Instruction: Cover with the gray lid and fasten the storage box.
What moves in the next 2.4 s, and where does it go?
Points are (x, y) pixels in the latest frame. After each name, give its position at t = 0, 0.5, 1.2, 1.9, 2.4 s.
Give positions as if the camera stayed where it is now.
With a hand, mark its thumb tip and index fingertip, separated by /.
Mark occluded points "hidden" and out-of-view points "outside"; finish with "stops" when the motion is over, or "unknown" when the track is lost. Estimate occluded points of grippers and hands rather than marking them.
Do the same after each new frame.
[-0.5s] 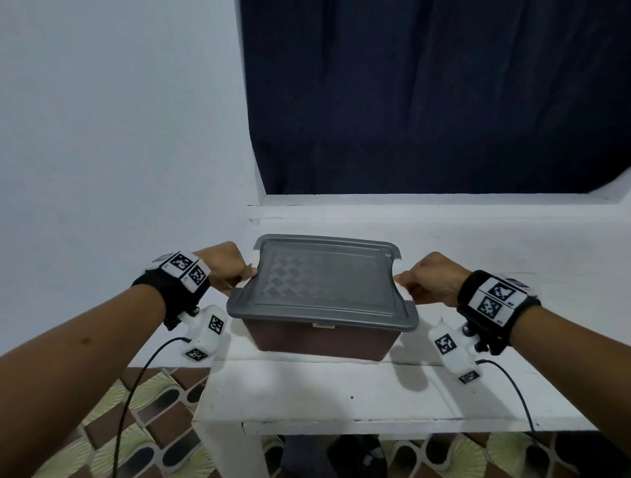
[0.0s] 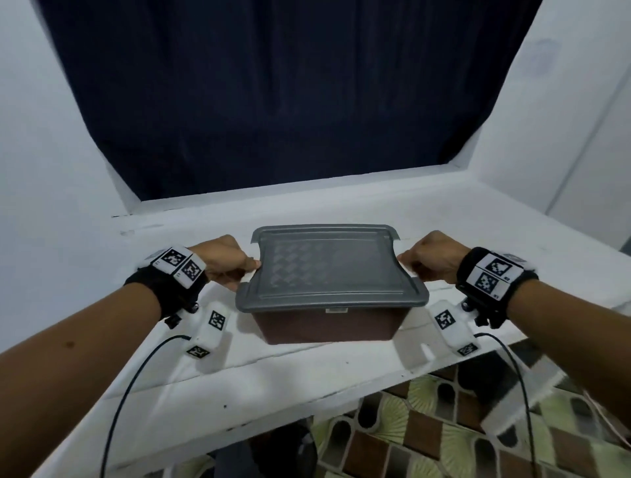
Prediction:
brown storage box with gray lid: (330, 283) (418, 268) (401, 234) (352, 187) (353, 186)
left hand: (258, 266)/(249, 274) (350, 262)/(346, 268) (345, 229)/(339, 231) (314, 181)/(309, 183) (316, 178)/(310, 185)
right hand: (407, 266)/(419, 263) (471, 241)/(493, 239) (441, 210)/(460, 207) (386, 174)/(394, 173) (385, 169)/(391, 174)

